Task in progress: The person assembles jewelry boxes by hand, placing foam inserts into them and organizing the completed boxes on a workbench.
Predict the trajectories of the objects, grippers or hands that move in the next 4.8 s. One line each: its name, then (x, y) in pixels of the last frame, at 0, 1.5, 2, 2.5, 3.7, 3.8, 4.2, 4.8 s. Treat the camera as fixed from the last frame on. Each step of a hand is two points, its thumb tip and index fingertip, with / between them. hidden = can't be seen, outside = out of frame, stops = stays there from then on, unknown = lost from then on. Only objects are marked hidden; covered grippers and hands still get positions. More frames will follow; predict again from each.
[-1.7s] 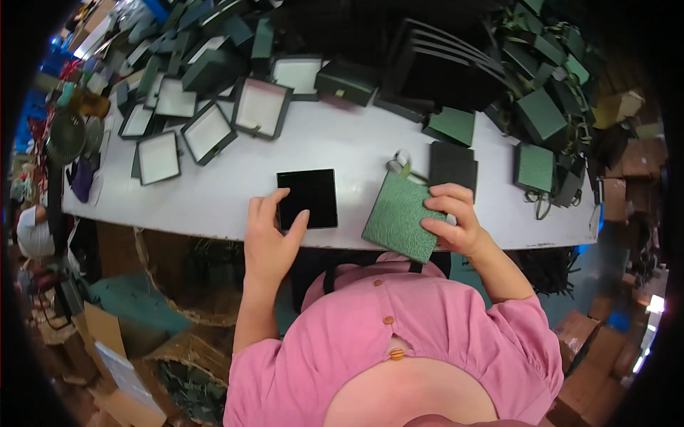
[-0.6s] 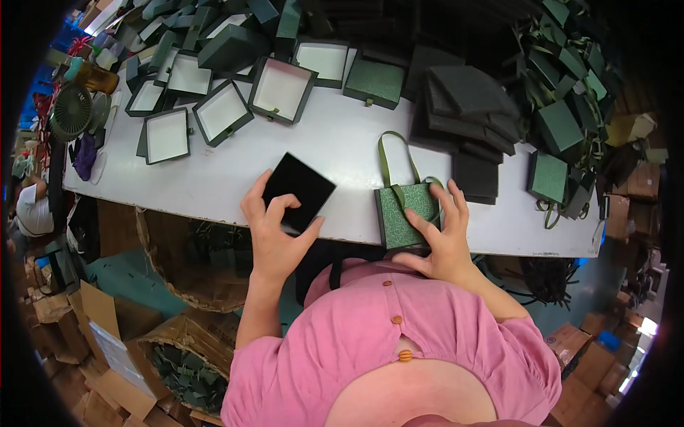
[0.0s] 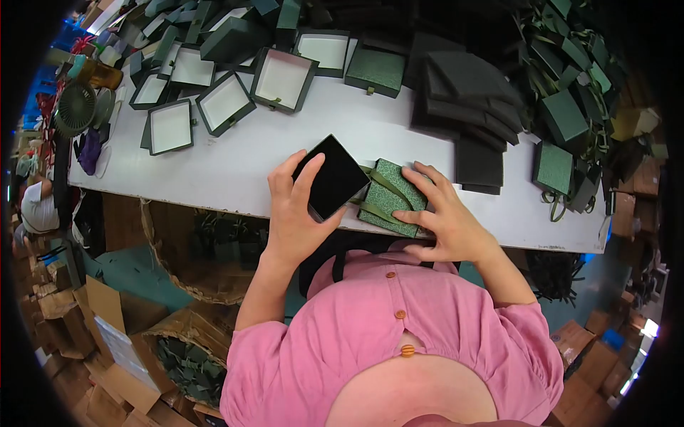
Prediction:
drawer tray with black foam: (331, 177) (329, 172) (328, 172) (341, 214) hidden hidden hidden hidden
green box sleeve with ribbon handles: (393, 199) (383, 189) (382, 186) (405, 212) hidden hidden hidden hidden
large stack of dark foam inserts: (470, 92) (470, 92) (470, 92) (470, 92) (495, 73) (512, 44) (506, 52) (486, 58)
small stack of dark foam inserts: hidden hidden hidden hidden hidden hidden outside (337, 25)
left hand: (335, 207)/(320, 155) (321, 203)/(321, 204) (268, 236)/(255, 195) (350, 262)/(349, 175) (449, 79)/(481, 49) (460, 36)/outside outside (332, 42)/(334, 25)
right hand: (414, 242)/(399, 216) (390, 224)/(385, 205) (388, 223)/(384, 200) (416, 253)/(409, 223) (498, 104)/(513, 65) (527, 91)/(539, 69) (498, 72)/(497, 73) (548, 114)/(547, 105)

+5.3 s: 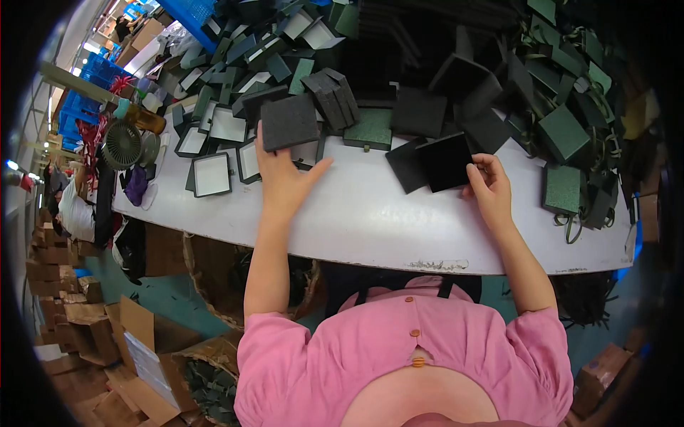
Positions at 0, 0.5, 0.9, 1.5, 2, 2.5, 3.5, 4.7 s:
black square foam insert: (289, 122) (358, 217) (436, 178) (471, 83) (471, 83) (471, 83) hidden hidden
black square foam insert: hidden (343, 175) (361, 208) (385, 210) (401, 230) (392, 235) (396, 228) hidden
white-lined green drawer tray: (305, 153) (337, 208) (357, 237) (379, 236) (398, 234) (391, 237) (395, 231) (238, 273)
green box sleeve with ribbon handles: (561, 188) (561, 188) (561, 188) (561, 188) (561, 188) (518, 224) (488, 253) (241, 273)
left hand: (323, 161)/(289, 131) (349, 229)/(349, 194) (356, 252)/(358, 221) (378, 262)/(348, 199) (395, 260)/(412, 227) (384, 264)/(408, 247) (395, 260)/(391, 216) (252, 280)/(222, 244)
right hand: (468, 170)/(469, 161) (430, 232)/(425, 205) (434, 194)/(436, 178) (401, 226)/(398, 190) (421, 237)/(427, 221) (519, 254)/(529, 206) (470, 284)/(486, 262) (444, 194)/(439, 158)

